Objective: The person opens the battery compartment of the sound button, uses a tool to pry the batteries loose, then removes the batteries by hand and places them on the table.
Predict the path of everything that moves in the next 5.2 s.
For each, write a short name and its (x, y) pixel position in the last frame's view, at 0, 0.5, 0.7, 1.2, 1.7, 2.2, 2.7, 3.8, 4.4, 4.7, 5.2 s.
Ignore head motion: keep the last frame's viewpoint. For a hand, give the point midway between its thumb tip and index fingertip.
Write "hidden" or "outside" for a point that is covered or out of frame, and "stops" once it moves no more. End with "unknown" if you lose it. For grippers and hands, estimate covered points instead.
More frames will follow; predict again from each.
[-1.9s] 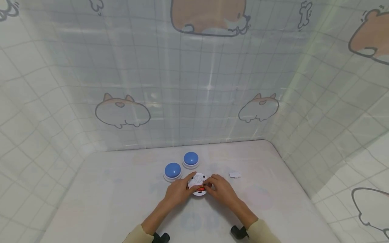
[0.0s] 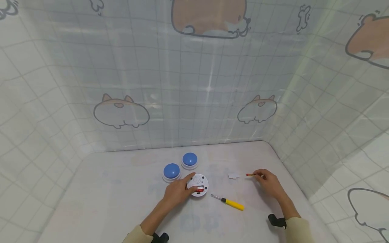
pink sound button with white base: (198, 185) (198, 185) (198, 185) (199, 186) (198, 185) (198, 185) (198, 185) (196, 192) (171, 198) (157, 195) (142, 186)
red and black battery: (199, 190) (199, 190) (199, 190) (199, 190) (199, 190) (199, 190) (200, 191) (205, 196) (232, 183) (248, 181) (256, 181)
left hand: (190, 183) (190, 183) (190, 183) (191, 184) (191, 183) (191, 183) (191, 183) (189, 189) (164, 196) (148, 193) (132, 183)
right hand: (251, 177) (256, 177) (256, 177) (256, 177) (254, 177) (244, 172) (198, 193) (199, 198) (229, 185) (246, 184) (254, 184)

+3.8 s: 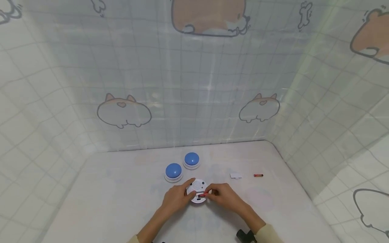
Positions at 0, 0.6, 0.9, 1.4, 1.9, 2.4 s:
pink sound button with white base: (198, 191) (172, 197) (158, 193) (143, 184) (135, 177) (134, 177)
red and black battery: (205, 195) (234, 183) (250, 181) (258, 182) stops
left hand: (190, 188) (165, 195) (150, 191) (134, 182) (124, 176) (122, 176)
right hand: (200, 197) (231, 185) (248, 184) (256, 184) stops

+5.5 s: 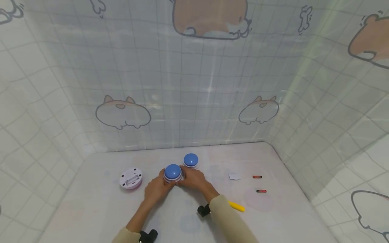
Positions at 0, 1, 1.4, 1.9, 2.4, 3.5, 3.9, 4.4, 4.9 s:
blue sound button with white base: (173, 173) (180, 179) (188, 179) (191, 179) (192, 185) stops
white battery cover: hidden hidden hidden hidden hidden (193, 181) (195, 185) (197, 189) (195, 190)
left hand: (163, 178) (170, 183) (178, 184) (179, 183) (178, 185) (182, 185) (188, 188) stops
right hand: (171, 177) (178, 187) (187, 187) (191, 184) (195, 186) (196, 186) (194, 184) (194, 186) (191, 191)

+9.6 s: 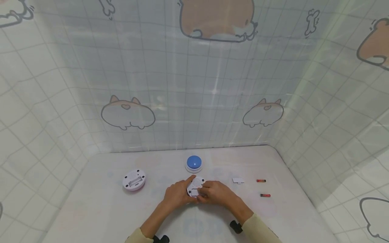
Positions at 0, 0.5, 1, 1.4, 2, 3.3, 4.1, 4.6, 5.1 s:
white battery cover: (196, 192) (197, 194) (198, 195) (207, 194) (236, 191) (241, 193) (244, 195) stops
yellow-handled pry tool: (240, 209) (240, 209) (240, 209) (240, 209) (240, 209) (240, 209) (232, 215) (232, 212) (227, 198)
right hand: (192, 198) (192, 199) (193, 199) (202, 198) (232, 196) (237, 197) (231, 217) (228, 213) (223, 198)

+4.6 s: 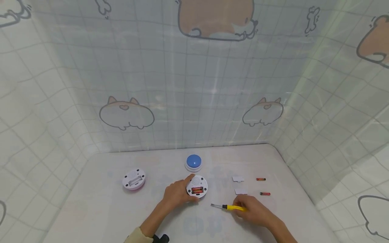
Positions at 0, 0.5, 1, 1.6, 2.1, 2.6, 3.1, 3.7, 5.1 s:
yellow-handled pry tool: (230, 207) (225, 193) (223, 190) (216, 189) (216, 191) (215, 192) (215, 192) (212, 193) (216, 192)
right hand: (228, 212) (223, 197) (218, 192) (210, 192) (207, 194) (206, 194) (206, 195) (203, 195) (206, 195)

